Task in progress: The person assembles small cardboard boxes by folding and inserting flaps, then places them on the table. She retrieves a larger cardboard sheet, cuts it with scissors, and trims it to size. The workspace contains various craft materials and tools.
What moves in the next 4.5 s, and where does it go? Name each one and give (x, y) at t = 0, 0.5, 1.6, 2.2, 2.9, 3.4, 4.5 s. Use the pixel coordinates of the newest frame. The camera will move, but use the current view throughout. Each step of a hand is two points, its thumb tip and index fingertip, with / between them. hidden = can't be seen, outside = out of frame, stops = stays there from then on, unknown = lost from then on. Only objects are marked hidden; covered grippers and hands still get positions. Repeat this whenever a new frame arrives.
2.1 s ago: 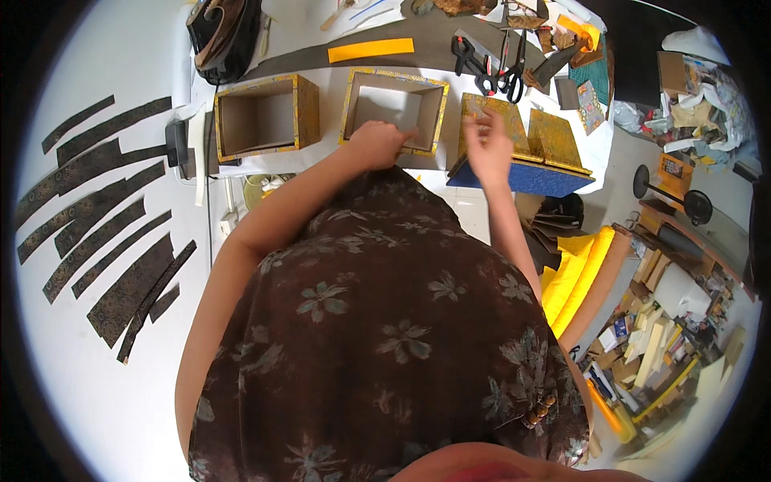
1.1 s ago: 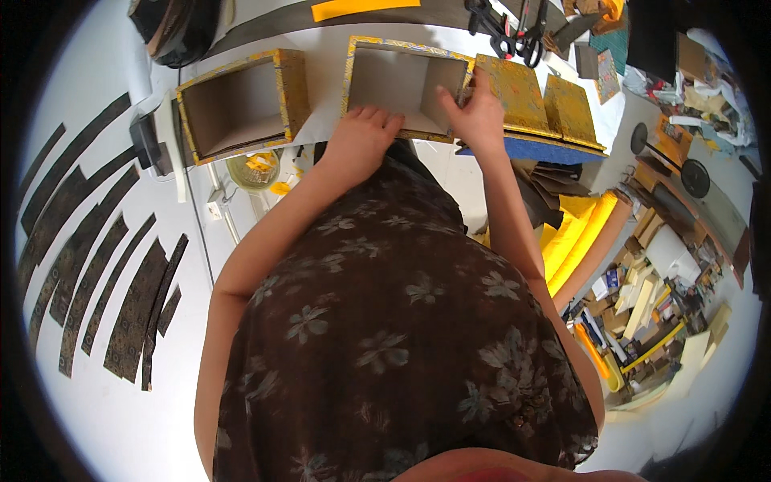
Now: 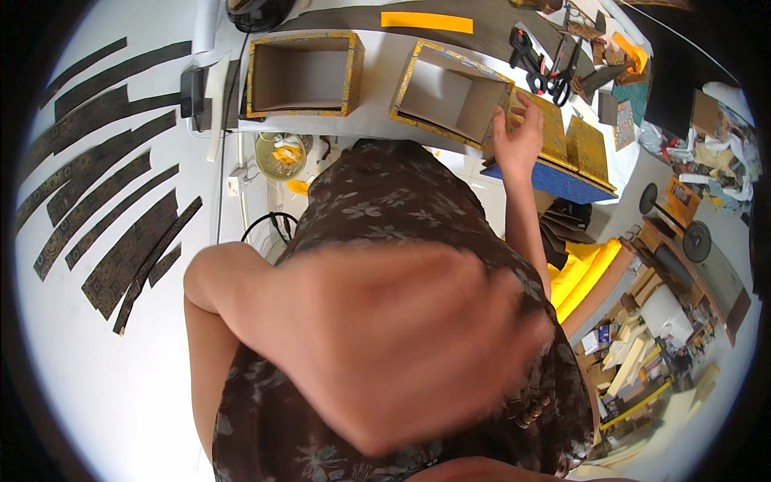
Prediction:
stack of brown cardboard panels with white backs: (299, 77) (305, 76) (299, 76) (298, 73) (301, 75) (290, 66) (328, 58)
left hand: (450, 311)/(477, 310) (260, 80)/(259, 74) (261, 89)/(261, 74) (273, 82)/(261, 75) (279, 84)/(265, 73) (264, 76)/(259, 75) (256, 92)/(256, 66)
right hand: (500, 110)/(516, 99) (325, 99)/(322, 99) (324, 95)/(324, 96) (331, 79)/(326, 77) (335, 81)/(327, 79) (322, 67)/(314, 66) (384, 65)/(383, 37)

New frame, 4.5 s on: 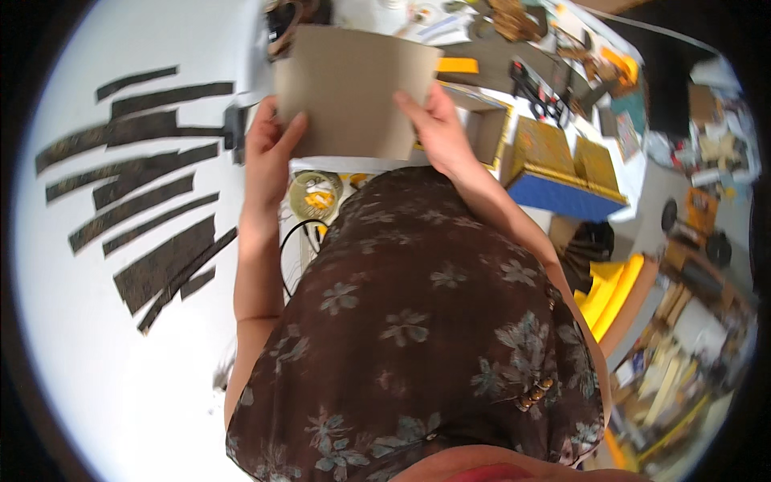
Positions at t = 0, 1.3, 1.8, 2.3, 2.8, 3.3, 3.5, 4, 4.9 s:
stack of brown cardboard panels with white backs: (355, 94) (299, 110) (306, 108) (309, 102) (291, 85) (269, 78) (344, 77) (575, 157) (583, 207)
stack of brown cardboard panels with white backs: (479, 129) (454, 131) (455, 131) (454, 137) (466, 119) (464, 123) (470, 123) (470, 123) (474, 133)
left hand: (301, 117)/(300, 98) (265, 129)/(265, 118) (273, 126)/(273, 114) (276, 119)/(275, 107) (256, 110)/(256, 96) (231, 112)/(228, 94) (288, 98)/(295, 75) (434, 113)/(442, 91) (465, 124)/(497, 131)
right hand: (398, 97)/(396, 76) (470, 145)/(471, 142) (469, 153)/(470, 138) (471, 152)/(473, 138) (479, 137)/(483, 138) (484, 131)/(487, 132) (483, 129)/(471, 114) (583, 184)/(587, 175) (584, 230)/(591, 227)

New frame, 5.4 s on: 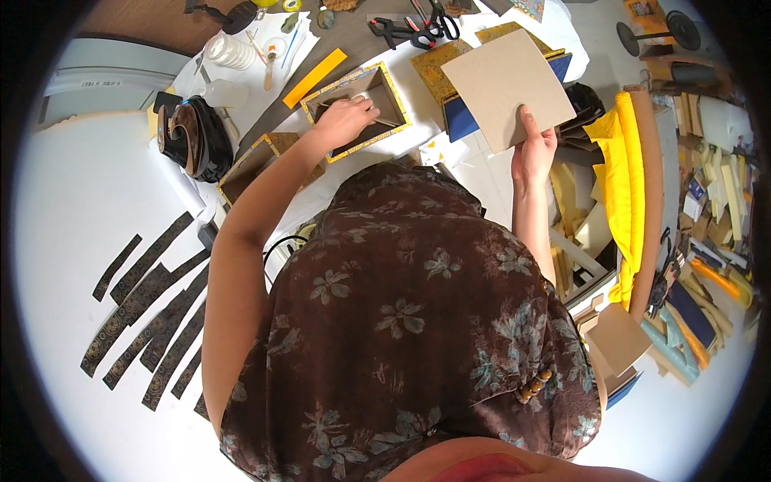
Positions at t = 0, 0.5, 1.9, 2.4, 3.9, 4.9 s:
stack of brown cardboard panels with white backs: (507, 92) (528, 97) (670, 156) (652, 154) (638, 170) (670, 165)
stack of brown cardboard panels with white backs: (365, 117) (352, 96) outside (661, 3) hidden hidden
left hand: (367, 121)/(371, 115) (322, 96)/(321, 85) outside outside unknown
right hand: (525, 110)/(532, 103) (541, 118)/(547, 112) (670, 167)/(672, 167) (653, 164)/(651, 164) (641, 180)/(638, 182) (673, 166)/(668, 168)

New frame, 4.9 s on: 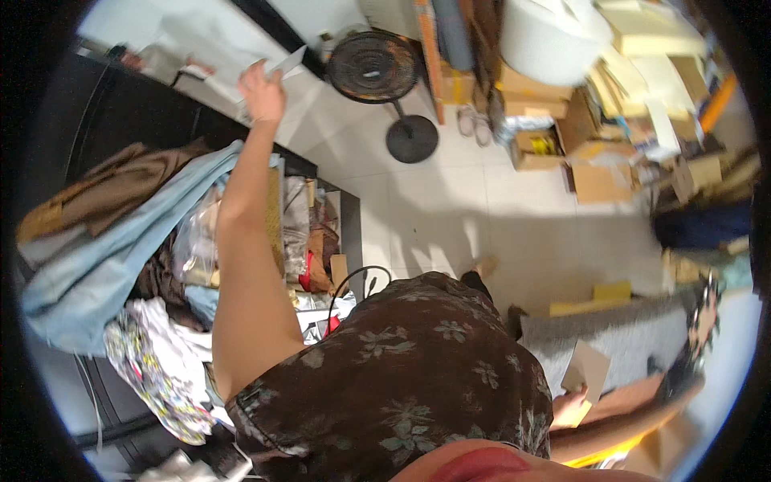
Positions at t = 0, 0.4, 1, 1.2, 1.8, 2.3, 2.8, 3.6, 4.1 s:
stack of brown cardboard panels with white backs: (585, 374) (624, 308) (620, 282) (617, 286) (607, 276) (622, 216) (650, 201) (702, 178) (676, 274)
stack of brown cardboard panels with white backs: (281, 70) (245, 79) (235, 68) (241, 67) hidden hidden hidden hidden hidden
left hand: (277, 80)/(280, 71) (258, 85)/(258, 75) (256, 77)/(253, 67) (260, 74)/(258, 64) (265, 75)/(260, 72) (598, 137)/(603, 137) (652, 182)/(654, 186) (707, 168)/(705, 171) (688, 266)/(684, 272)
right hand: (586, 381)/(585, 380) (626, 319)/(624, 321) (623, 290)/(621, 293) (621, 295)/(619, 298) (609, 284)/(607, 287) (624, 241)/(626, 238) (659, 252)/(654, 249) (685, 260)/(678, 260) (605, 315)/(600, 303)

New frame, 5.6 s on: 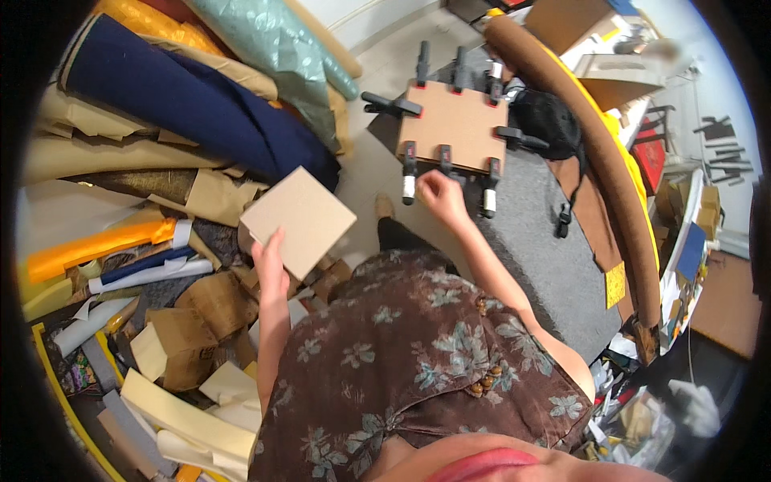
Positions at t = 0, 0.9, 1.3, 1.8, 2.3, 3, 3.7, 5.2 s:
stack of brown cardboard panels with white backs: (298, 223) (265, 22) outside outside (355, 4) outside outside (543, 255)
black-handled scissors: hidden hidden hidden outside (546, 17) outside (405, 83) (588, 363)
left hand: (279, 230)/(275, 222) (258, 46)/(261, 46) (271, 10)/(271, 13) (308, 5)/(308, 10) (337, 18)/(336, 23) (323, 19)/(322, 21) (428, 7)/outside (523, 252)/(536, 249)
right hand: (421, 186)/(423, 185) (396, 130)/(404, 124) (384, 105)/(392, 103) outside (530, 8)/(543, 15) outside/(497, 1) (413, 101)/(396, 104) (583, 354)/(586, 360)

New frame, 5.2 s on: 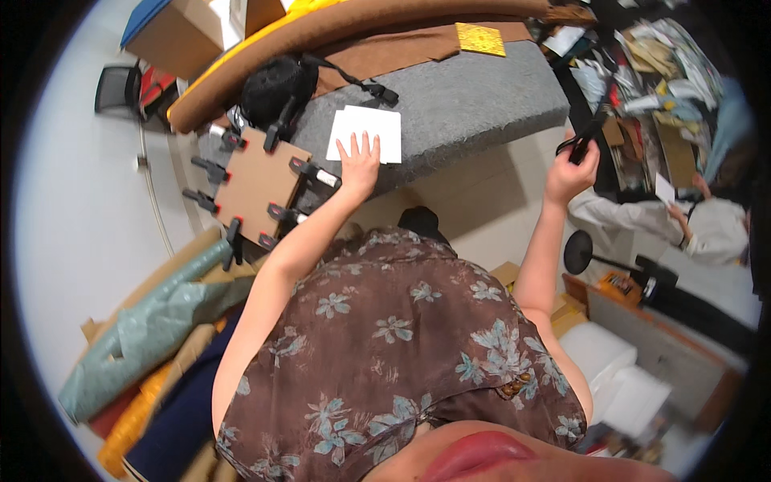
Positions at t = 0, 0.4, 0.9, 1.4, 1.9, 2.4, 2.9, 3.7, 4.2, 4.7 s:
black-handled scissors: (588, 135) (483, 125) (446, 107) (445, 99) hidden hidden hidden hidden hidden hidden
orange patterned fabric roll: (135, 419) (135, 419) (135, 419) (135, 419) (135, 419) (135, 419) (143, 363) (159, 363) (169, 365) (155, 367)
navy blue fabric roll: (181, 416) (181, 416) (181, 416) (181, 416) (181, 416) (146, 458) (140, 463) (141, 456) (137, 451) (141, 445)
left hand: (369, 158)/(374, 137) (382, 168)/(359, 153) (382, 159)/(358, 160) (316, 304)/(309, 307) (136, 431)/(131, 435) unknown
right hand: (567, 137)/(580, 135) (478, 145)/(488, 142) (451, 128)/(459, 113) (382, 114)/(391, 118) (193, 308)/(188, 306) unknown

